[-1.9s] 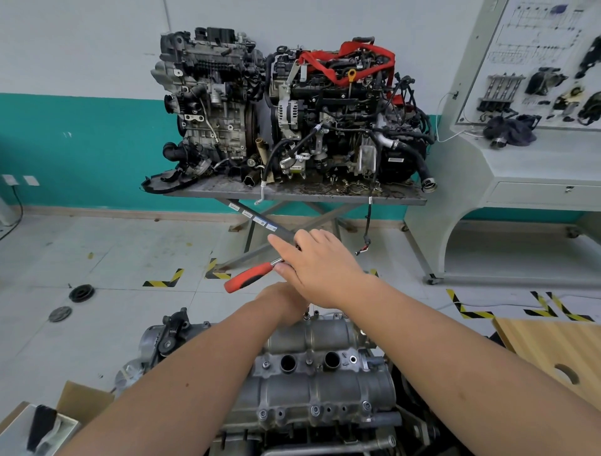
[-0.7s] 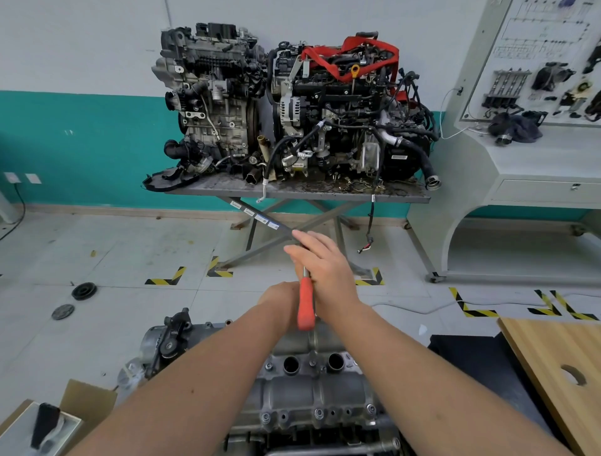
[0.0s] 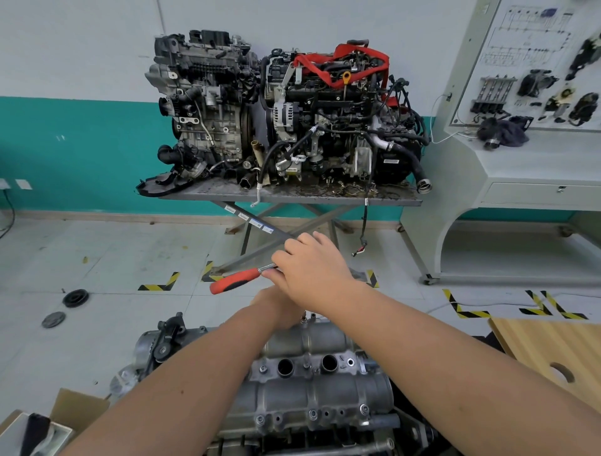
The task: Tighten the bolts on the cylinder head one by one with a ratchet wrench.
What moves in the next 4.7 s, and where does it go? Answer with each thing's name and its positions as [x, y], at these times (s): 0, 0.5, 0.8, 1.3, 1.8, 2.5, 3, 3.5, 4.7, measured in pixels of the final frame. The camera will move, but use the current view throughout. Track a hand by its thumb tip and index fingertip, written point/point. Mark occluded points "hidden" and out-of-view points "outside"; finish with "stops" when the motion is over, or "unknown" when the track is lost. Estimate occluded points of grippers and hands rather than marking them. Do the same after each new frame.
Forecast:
red-handled ratchet wrench with extension: [257, 272] [282, 287] [334, 278] [336, 264] [337, 259] [338, 242] [295, 232] [274, 242] [335, 250]
left hand: [291, 296]/[292, 294] [293, 298]/[295, 298] [310, 294]/[294, 312] [305, 295]/[290, 312] [300, 302]/[293, 311] [303, 301]/[293, 312] [305, 297]/[294, 314] [310, 296]/[294, 312] [306, 295]/[293, 311]
right hand: [265, 266]/[281, 259] [278, 275]/[300, 273] [311, 246]/[294, 247] [290, 259]/[291, 252] [308, 246]/[300, 252] [316, 252]/[315, 245] [289, 239]/[289, 245] [275, 244]/[279, 256] [300, 242]/[310, 245]

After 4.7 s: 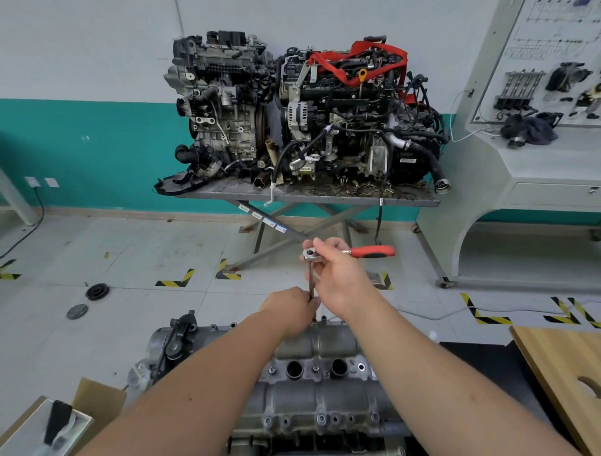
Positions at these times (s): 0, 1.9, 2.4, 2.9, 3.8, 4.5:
red-handled ratchet wrench with extension: [347, 252] [293, 304] [286, 249] [317, 235] [303, 287] [343, 250]
right hand: [311, 243]/[322, 247] [305, 284]/[286, 261] [302, 253]/[302, 250] [309, 288]/[306, 293] [317, 308]/[314, 317] [311, 310]/[315, 314]

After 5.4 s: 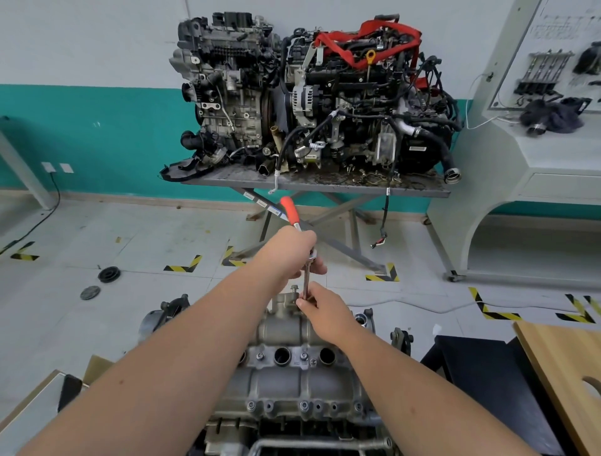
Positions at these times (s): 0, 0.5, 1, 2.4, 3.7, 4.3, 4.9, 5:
red-handled ratchet wrench with extension: [297, 226] [347, 258] [313, 293] [325, 232] [275, 231] [337, 247] [283, 288] [260, 276]
left hand: [307, 242]/[315, 254] [334, 258]/[322, 262] [332, 268]/[330, 253] [321, 239]/[316, 257] [294, 229]/[303, 250] [325, 252]/[310, 258] [290, 252]/[299, 236] [271, 245]/[294, 238]

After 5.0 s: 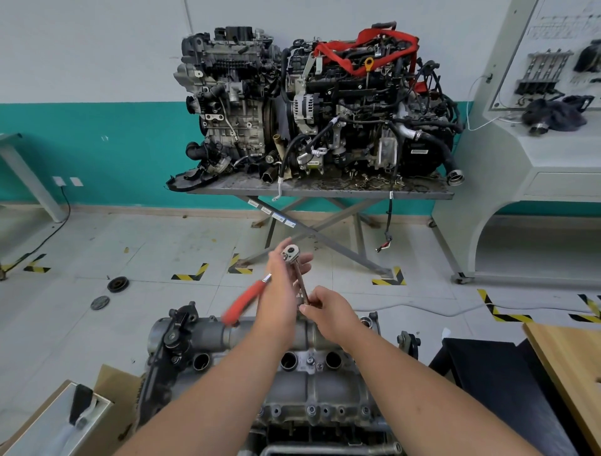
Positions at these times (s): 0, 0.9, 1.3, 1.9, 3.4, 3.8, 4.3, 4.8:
red-handled ratchet wrench with extension: [265, 281] [279, 237] [338, 250] [266, 273] [313, 296] [264, 278] [264, 247] [313, 229]
left hand: [275, 251]/[297, 243] [300, 250]/[304, 257] [325, 256]/[314, 263] [279, 242]/[306, 239] [334, 281]/[324, 262] [273, 247]/[295, 238] [285, 238]/[304, 257] [316, 235]/[314, 257]

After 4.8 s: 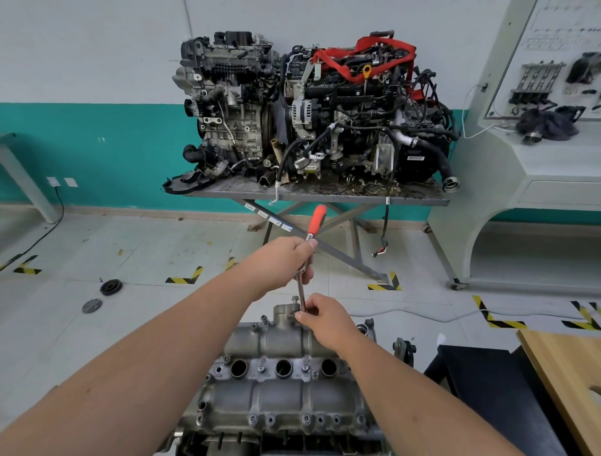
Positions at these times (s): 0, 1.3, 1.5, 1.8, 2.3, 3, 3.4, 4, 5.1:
red-handled ratchet wrench with extension: [311, 235] [271, 243] [285, 238] [319, 243] [311, 284] [287, 240] [338, 255] [279, 294] [315, 238]
left hand: [313, 241]/[311, 264] [286, 247]/[299, 261] [301, 249]/[305, 259] [311, 253]/[308, 264] [320, 278]/[314, 261] [306, 243]/[312, 260] [325, 261]/[311, 269] [292, 262]/[300, 242] [313, 254]/[314, 266]

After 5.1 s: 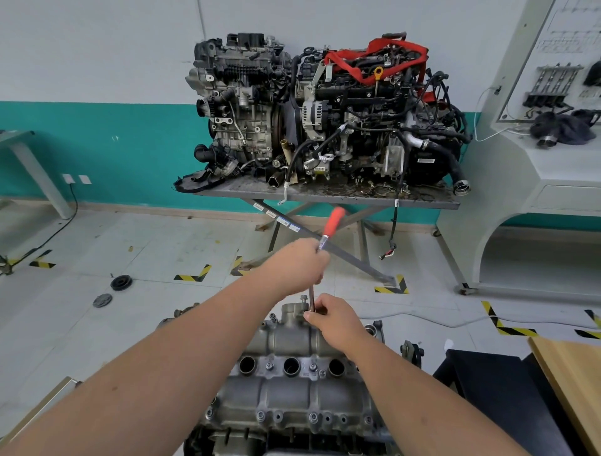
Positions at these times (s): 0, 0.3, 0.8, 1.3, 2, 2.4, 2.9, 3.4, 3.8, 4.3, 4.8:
red-handled ratchet wrench with extension: [325, 238] [333, 301] [275, 283] [301, 237] [335, 297] [283, 288] [292, 241] [351, 269] [301, 290] [282, 245] [331, 239]
left hand: [323, 254]/[323, 265] [347, 284]/[324, 281] [283, 251]/[310, 244] [314, 240]/[319, 258] [343, 281]/[323, 277] [296, 257]/[312, 242] [309, 254]/[322, 271] [338, 268]/[322, 271] [316, 263]/[320, 247] [304, 242]/[318, 264] [333, 250]/[329, 261]

